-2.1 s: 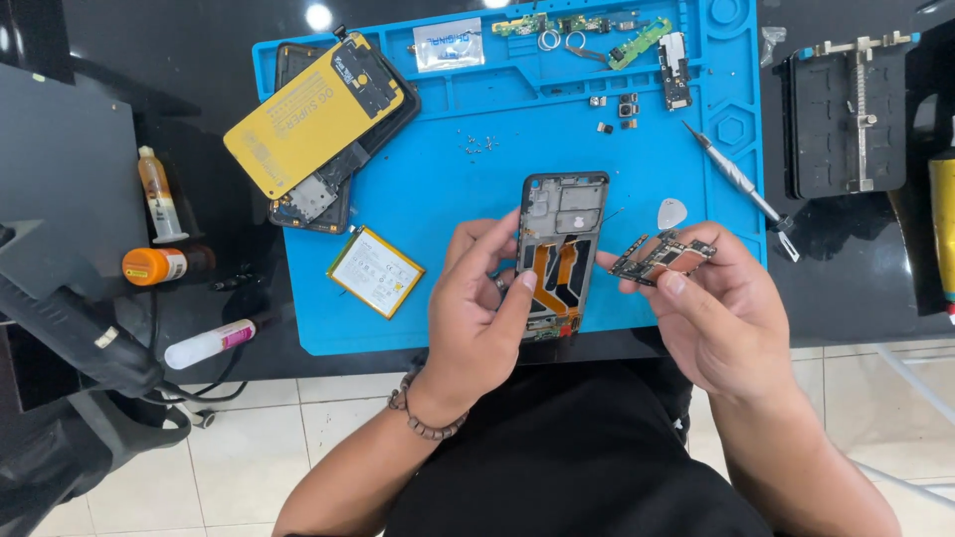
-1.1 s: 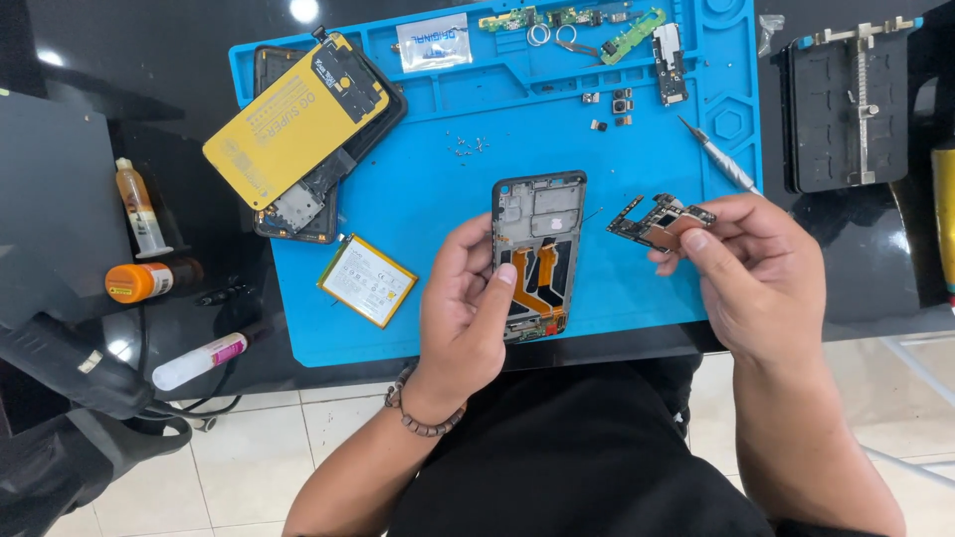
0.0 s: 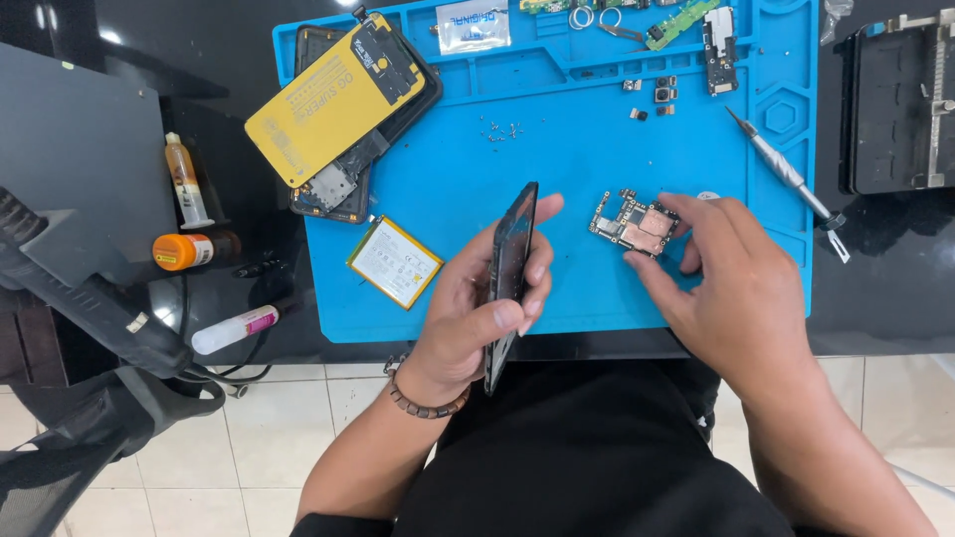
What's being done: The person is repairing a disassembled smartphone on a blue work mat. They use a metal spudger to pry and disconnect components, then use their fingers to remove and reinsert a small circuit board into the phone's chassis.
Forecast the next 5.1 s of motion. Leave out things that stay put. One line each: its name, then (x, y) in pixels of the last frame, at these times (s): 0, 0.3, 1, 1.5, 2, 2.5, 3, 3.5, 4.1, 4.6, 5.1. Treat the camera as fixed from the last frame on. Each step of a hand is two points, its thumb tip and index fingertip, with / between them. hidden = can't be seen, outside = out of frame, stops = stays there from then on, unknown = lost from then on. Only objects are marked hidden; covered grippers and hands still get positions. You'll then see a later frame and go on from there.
open smartphone chassis with orange flex cables: (509, 283) (529, 274) (581, 264) (579, 274) (580, 273) (582, 270) (583, 274) (582, 277) stops
small circuit board with copper shield: (636, 225) (654, 217) (665, 236) (611, 232) (618, 233) (614, 235) (599, 238) (594, 240) stops
left hand: (516, 303)/(552, 203) (574, 316)/(515, 193) (572, 273)/(548, 195) (559, 278)/(551, 209) (563, 260)/(552, 215) (564, 254)/(552, 212) (547, 264)/(551, 214) (543, 269)/(548, 216) (543, 268)/(548, 216) (551, 269)/(550, 214) (572, 268)/(565, 213)
right hand: (635, 258)/(663, 203) (653, 249)/(683, 194) (698, 241)/(727, 207) (662, 211)/(654, 204) (670, 215)/(661, 209) (664, 218)/(654, 209) (657, 220)/(641, 206) (651, 220)/(634, 207) (651, 216)/(635, 208) (641, 217)/(645, 214) (632, 207)/(630, 207)

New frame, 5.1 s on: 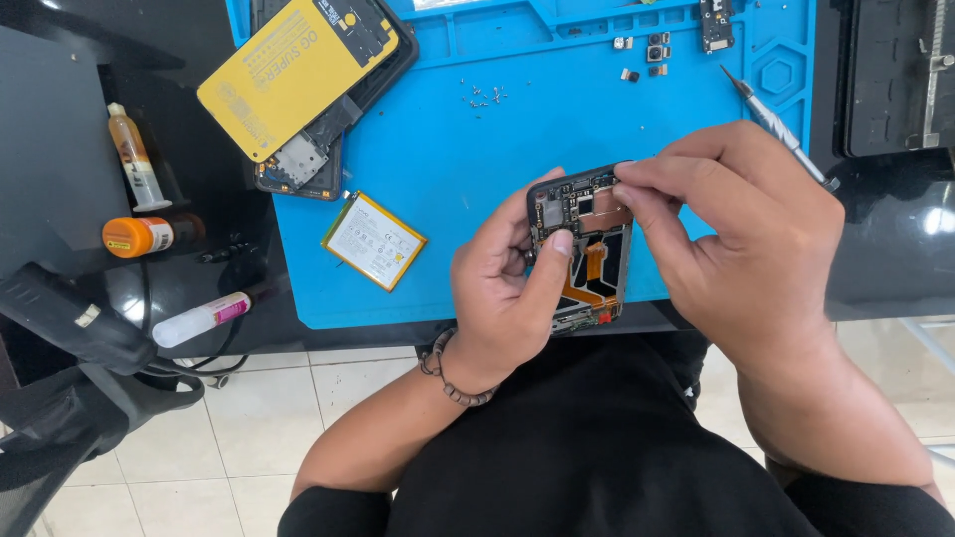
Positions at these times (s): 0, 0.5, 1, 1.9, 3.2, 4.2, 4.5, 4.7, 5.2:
small circuit board with copper shield: (582, 206) (576, 205) (570, 202) (580, 217) (570, 216) (577, 222) (583, 224) (587, 214) (603, 197)
left hand: (565, 237)/(557, 178) (574, 230)/(563, 170) (564, 220)/(544, 163) (575, 230)/(559, 185) (585, 224)/(554, 192) (590, 230)/(568, 196) (597, 243)/(577, 197) (587, 245)/(568, 178) (566, 235)/(552, 176)
right hand: (630, 168)/(628, 168) (626, 169)/(621, 170) (626, 226)/(629, 179) (620, 214)/(636, 190) (612, 225)/(649, 163) (622, 215)/(623, 180) (630, 208)/(625, 198) (635, 199)/(631, 188) (655, 202)/(686, 137)

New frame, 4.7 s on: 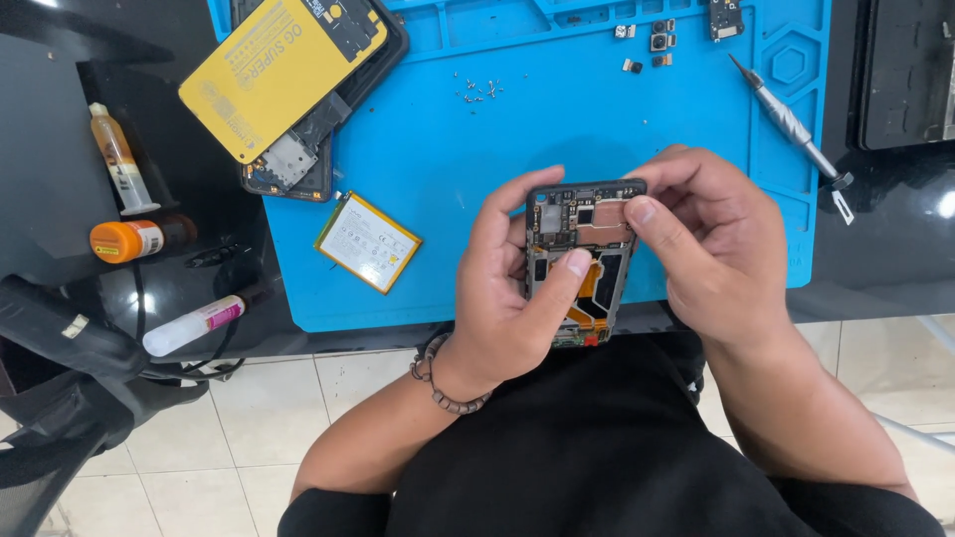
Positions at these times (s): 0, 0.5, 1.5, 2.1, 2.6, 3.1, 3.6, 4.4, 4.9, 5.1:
open smartphone chassis with orange flex cables: (579, 264) (584, 251) (578, 252) (566, 269) (569, 264) (563, 259) stops
small circuit board with copper shield: (583, 218) (599, 201) (593, 200) (564, 222) (569, 218) (562, 213) stops
left hand: (583, 252)/(563, 181) (561, 242)/(547, 180) (553, 242)/(543, 182) (575, 231)/(559, 218) (586, 228)/(567, 211) (580, 223)/(554, 219) (578, 221)/(555, 214) (582, 226)/(550, 212) stops
right hand: (634, 201)/(630, 189) (655, 206)/(688, 138) (632, 232)/(629, 121) (641, 231)/(656, 150) (634, 233)/(640, 221) (630, 235)/(628, 212) (623, 223)/(618, 227) (619, 236)/(638, 169) (605, 235)/(636, 166) (608, 226)/(645, 171)

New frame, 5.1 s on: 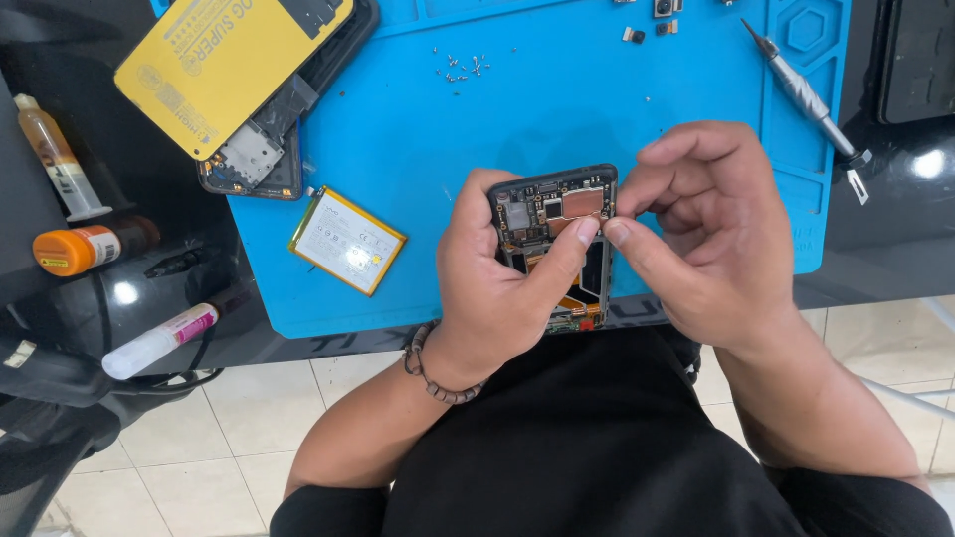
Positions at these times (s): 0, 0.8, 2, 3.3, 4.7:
open smartphone chassis with orange flex cables: (558, 252) (560, 254) (562, 256) (600, 307) (565, 277)
small circuit board with copper shield: (554, 206) (558, 207) (564, 216) (607, 308) (567, 272)
left hand: (587, 222)/(544, 208) (588, 225)/(549, 212) (593, 234)/(548, 216) (641, 301)/(594, 289) (609, 279)/(550, 236)
right hand: (610, 220)/(650, 158) (631, 206)/(624, 208) (618, 211)/(665, 156) (668, 273)/(665, 257) (635, 263)/(636, 240)

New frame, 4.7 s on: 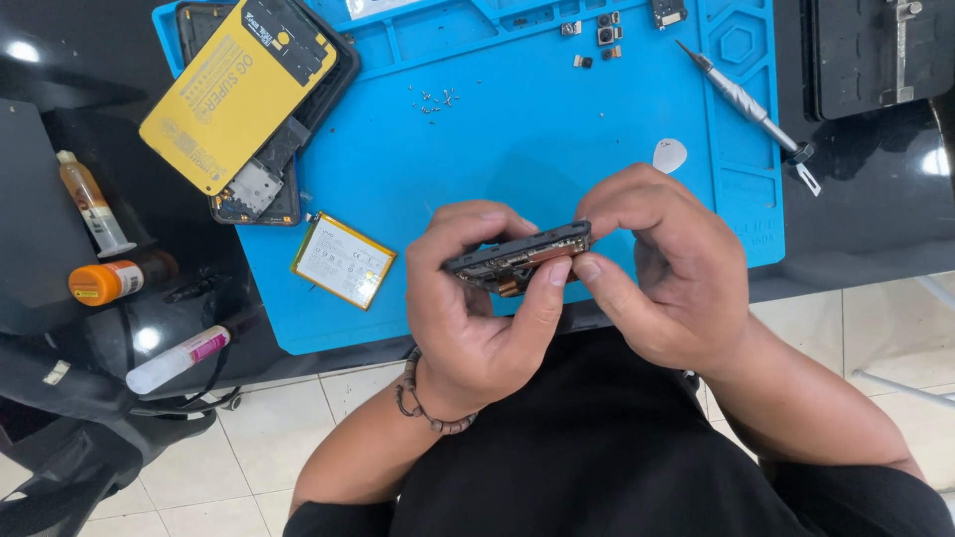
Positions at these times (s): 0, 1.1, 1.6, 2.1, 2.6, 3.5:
open smartphone chassis with orange flex cables: (519, 268) (538, 276) (544, 273) (544, 271) (547, 267) (559, 174)
small circuit board with copper shield: (521, 264) (541, 278) (547, 275) (547, 273) (550, 269) (524, 128)
left hand: (555, 267)/(497, 231) (562, 276)/(545, 251) (571, 272)/(554, 252) (575, 265)/(561, 242) (575, 268)/(564, 240) (506, 117)/(479, 66)
right hand: (582, 253)/(583, 234) (571, 277)/(583, 256) (572, 273)/(586, 257) (577, 268)/(589, 255) (577, 268)/(590, 255) (610, 156)/(592, 142)

